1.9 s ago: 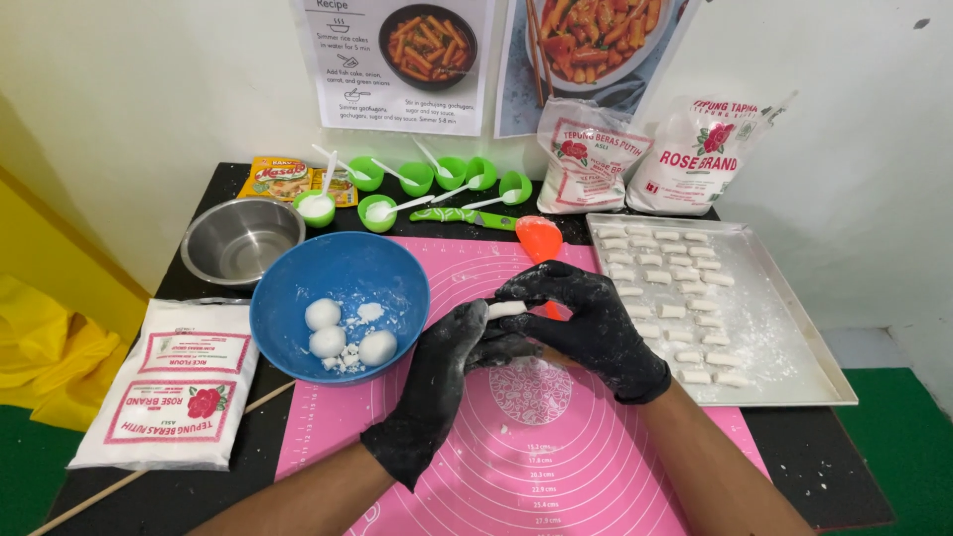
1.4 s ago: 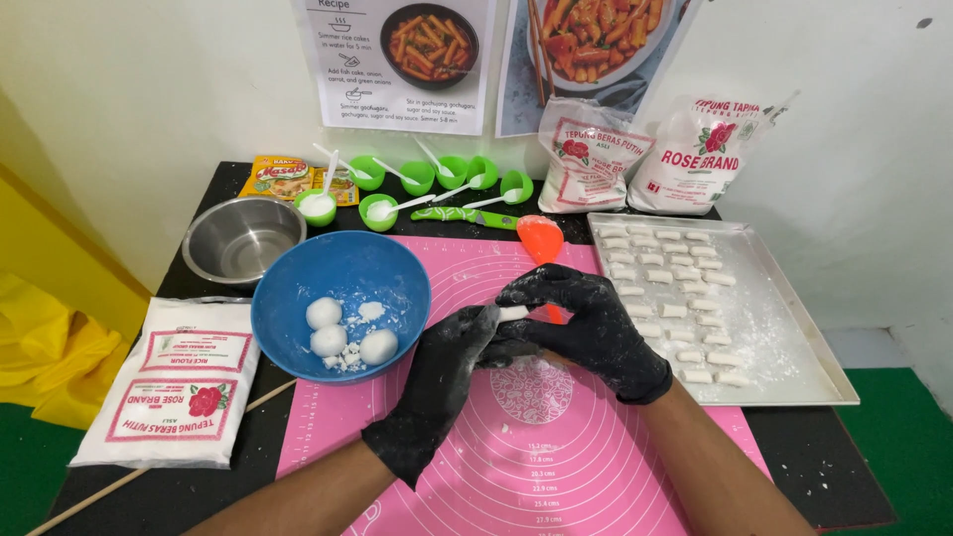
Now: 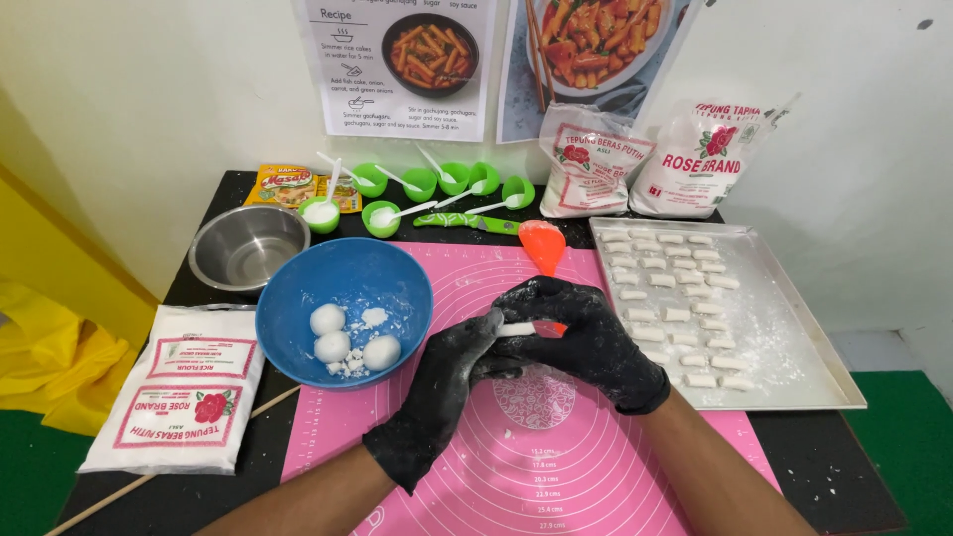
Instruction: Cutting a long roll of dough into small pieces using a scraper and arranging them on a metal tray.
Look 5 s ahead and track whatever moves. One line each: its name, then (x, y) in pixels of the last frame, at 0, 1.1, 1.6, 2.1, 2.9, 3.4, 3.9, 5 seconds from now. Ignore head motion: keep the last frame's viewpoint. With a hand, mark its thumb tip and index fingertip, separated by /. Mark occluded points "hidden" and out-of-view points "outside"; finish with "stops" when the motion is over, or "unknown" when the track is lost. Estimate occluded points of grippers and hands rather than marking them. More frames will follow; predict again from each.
small white dough cylinder: (515, 329) (515, 327) (514, 324) (516, 320) (513, 319) (507, 317) (505, 315) (710, 239)
right hand: (506, 347)/(497, 317) (506, 343)/(501, 316) (504, 345)/(499, 314) (509, 337)/(506, 309) (512, 334)/(504, 305) (508, 338)/(499, 298) (516, 323)/(508, 298) (701, 251)/(713, 239)

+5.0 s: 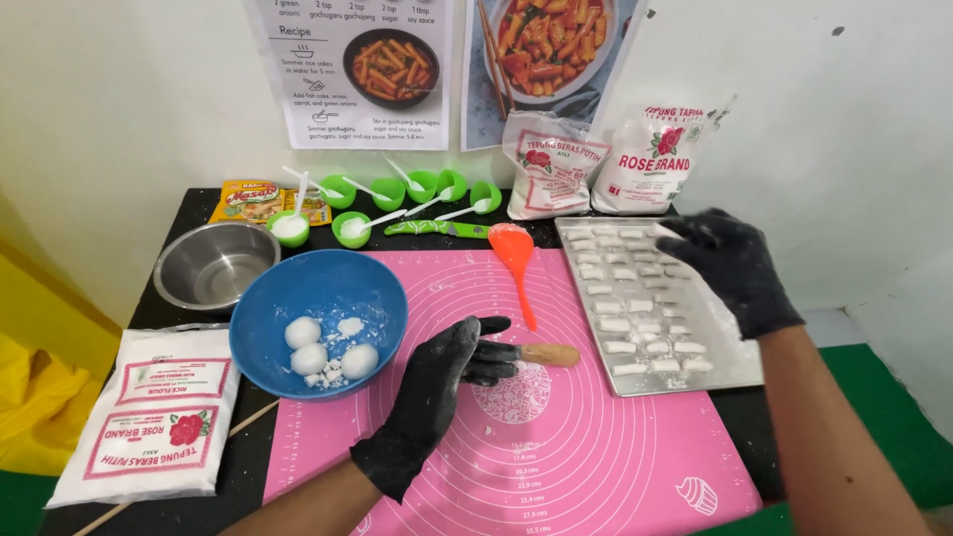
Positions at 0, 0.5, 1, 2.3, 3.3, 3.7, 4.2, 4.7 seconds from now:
small white dough cylinder: (667, 232) (689, 286) (698, 281) hidden hidden hidden hidden hidden
white dough ball: (302, 332) (302, 332) (302, 332) (302, 332) (323, 332) (344, 313) (431, 277) (484, 295)
left hand: (471, 325)/(508, 321) (474, 329)/(511, 332) (484, 334)/(516, 344) (312, 224)/(312, 202) (326, 256)/(326, 241) (318, 246)/(321, 236) (361, 256)/(359, 216) (462, 278)/(492, 265)
right hand: (659, 244)/(670, 232) (685, 294)/(683, 280) (699, 292)/(690, 273) (302, 322)/(288, 309) (319, 353)/(298, 326) (335, 332)/(324, 297) (413, 295)/(413, 253) (462, 330)/(471, 278)

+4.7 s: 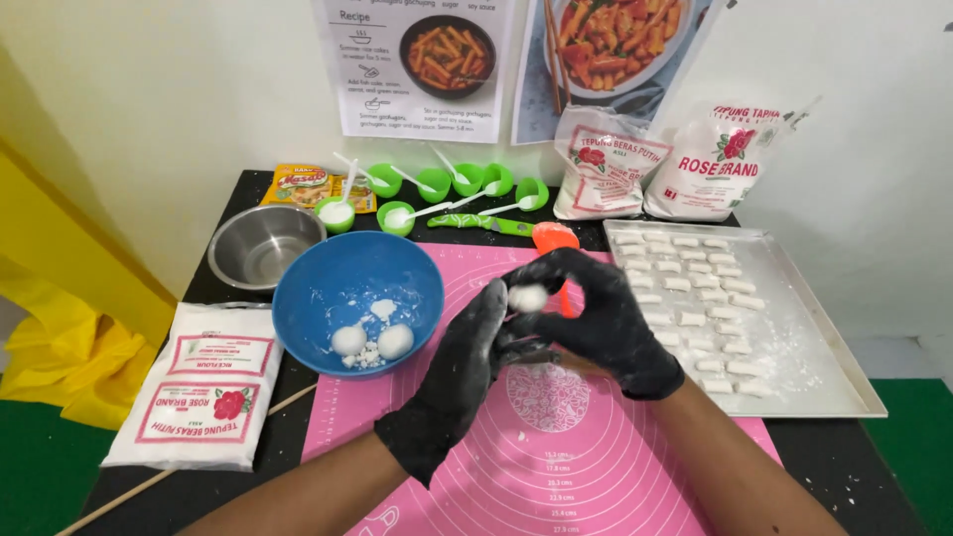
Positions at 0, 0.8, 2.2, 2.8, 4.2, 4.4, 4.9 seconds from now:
white dough ball: (527, 298) (533, 287) (265, 237) (381, 177) (487, 276) (488, 270) (490, 242)
left hand: (506, 279)/(537, 266) (502, 323)/(526, 303) (593, 471)/(589, 480) (555, 459)/(522, 480) (264, 204)/(265, 199) (244, 181)/(228, 171) (497, 229)/(510, 220)
right hand: (501, 332)/(514, 279) (525, 306)/(525, 265) (251, 248)/(248, 230) (358, 191)/(357, 153) (470, 289)/(468, 258) (475, 279)/(474, 252) (474, 263)/(492, 209)

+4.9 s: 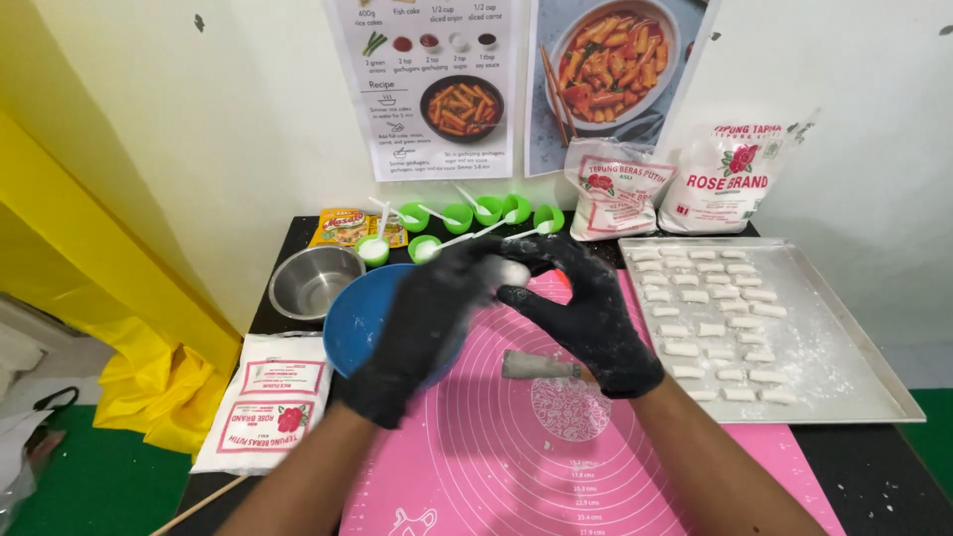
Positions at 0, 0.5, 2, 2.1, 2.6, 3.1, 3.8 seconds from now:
white dough ball: (508, 274) (564, 297) (548, 323) (546, 320) (537, 327) (526, 352) (523, 357)
left hand: (511, 263)/(524, 254) (559, 289)/(568, 276) (539, 306)/(557, 293) (537, 304)/(553, 291) (546, 314)/(553, 302) (519, 305)/(542, 318) (535, 317)/(552, 327)
right hand: (494, 293)/(507, 246) (550, 309)/(566, 274) (534, 342)/(537, 302) (535, 342)/(537, 301) (538, 343)/(535, 304) (535, 351)/(541, 309) (544, 320)/(546, 302)

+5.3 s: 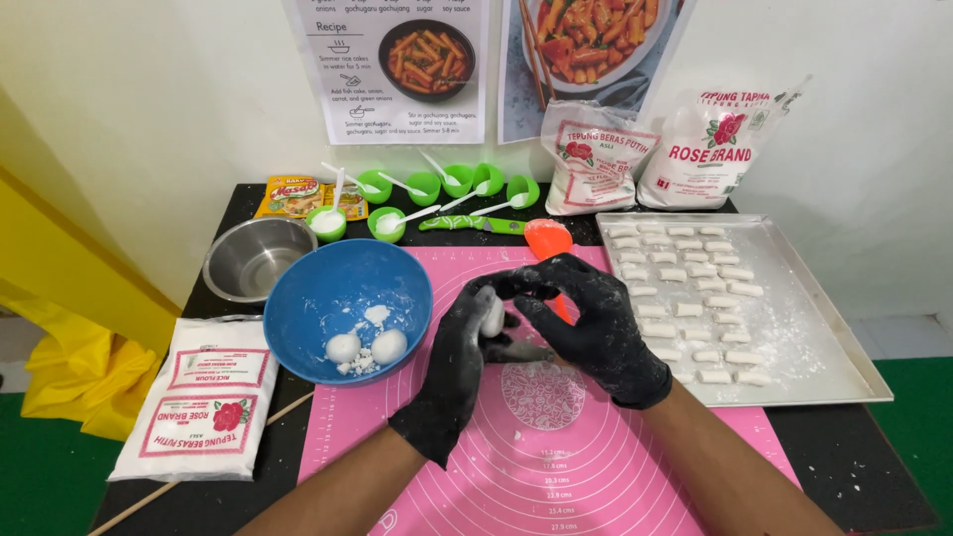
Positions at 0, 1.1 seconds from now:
metal scraper with wooden handle: (546, 353) (571, 289)
left hand: (494, 289)/(512, 280) (501, 312)/(516, 291)
right hand: (510, 299)/(514, 277) (563, 267)/(563, 248)

